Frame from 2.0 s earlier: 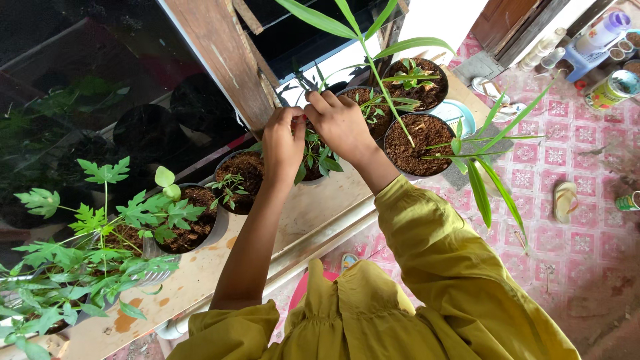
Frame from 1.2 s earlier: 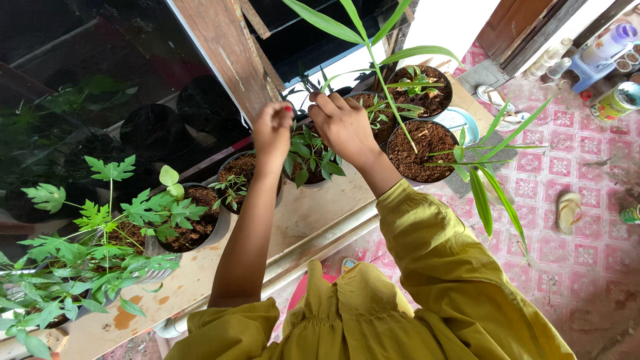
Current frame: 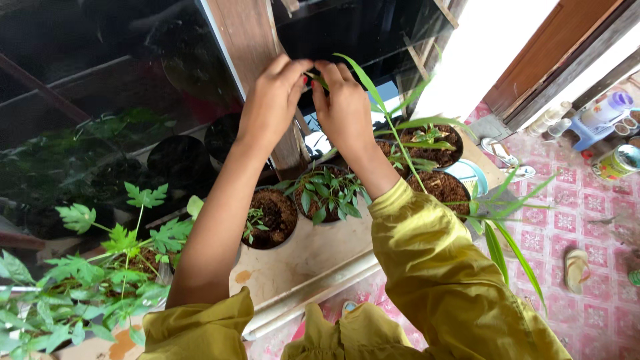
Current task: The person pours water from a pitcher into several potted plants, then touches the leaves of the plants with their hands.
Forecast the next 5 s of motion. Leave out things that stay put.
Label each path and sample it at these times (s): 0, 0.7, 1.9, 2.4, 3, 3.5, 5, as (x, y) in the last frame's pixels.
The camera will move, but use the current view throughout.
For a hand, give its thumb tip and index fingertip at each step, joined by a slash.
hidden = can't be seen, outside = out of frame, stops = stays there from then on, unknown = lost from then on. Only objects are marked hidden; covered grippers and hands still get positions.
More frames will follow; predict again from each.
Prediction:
small dry leaf tip: (311, 75) (329, 80) (336, 137) hidden hidden hidden hidden
left hand: (302, 78)/(309, 64) (323, 83)/(323, 75) (334, 144)/(337, 136) (435, 195)/(437, 197) (440, 202)/(442, 192) (422, 167)/(430, 159) (477, 118)/(480, 117)
right hand: (317, 82)/(320, 61) (333, 84)/(336, 79) (353, 123)/(357, 102) (433, 255)/(433, 243) (450, 235)/(459, 220) (482, 178)/(518, 159) (484, 128)/(492, 121)

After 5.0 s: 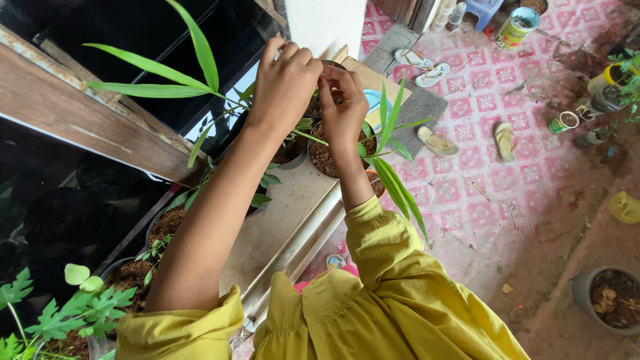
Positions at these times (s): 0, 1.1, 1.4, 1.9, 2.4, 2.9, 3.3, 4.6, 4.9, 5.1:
thin dry leaf tip: (326, 66) (325, 69) (327, 70) (330, 73) (323, 178) (342, 161) (335, 161) hidden hidden hidden
left hand: (310, 72)/(312, 69) (314, 72)/(308, 64) (316, 68)/(312, 64) (316, 67)/(312, 62) (307, 87)/(309, 73) (256, 166)/(260, 159) (206, 227)/(204, 219) outside outside outside
right hand: (322, 80)/(325, 70) (323, 77)/(326, 76) (324, 77)/(325, 75) (332, 76)/(334, 77) (319, 182)/(319, 177) (345, 169)/(342, 163) (339, 177)/(339, 163) (203, 273)/(199, 229) (186, 265)/(170, 227) (176, 268)/(158, 232)

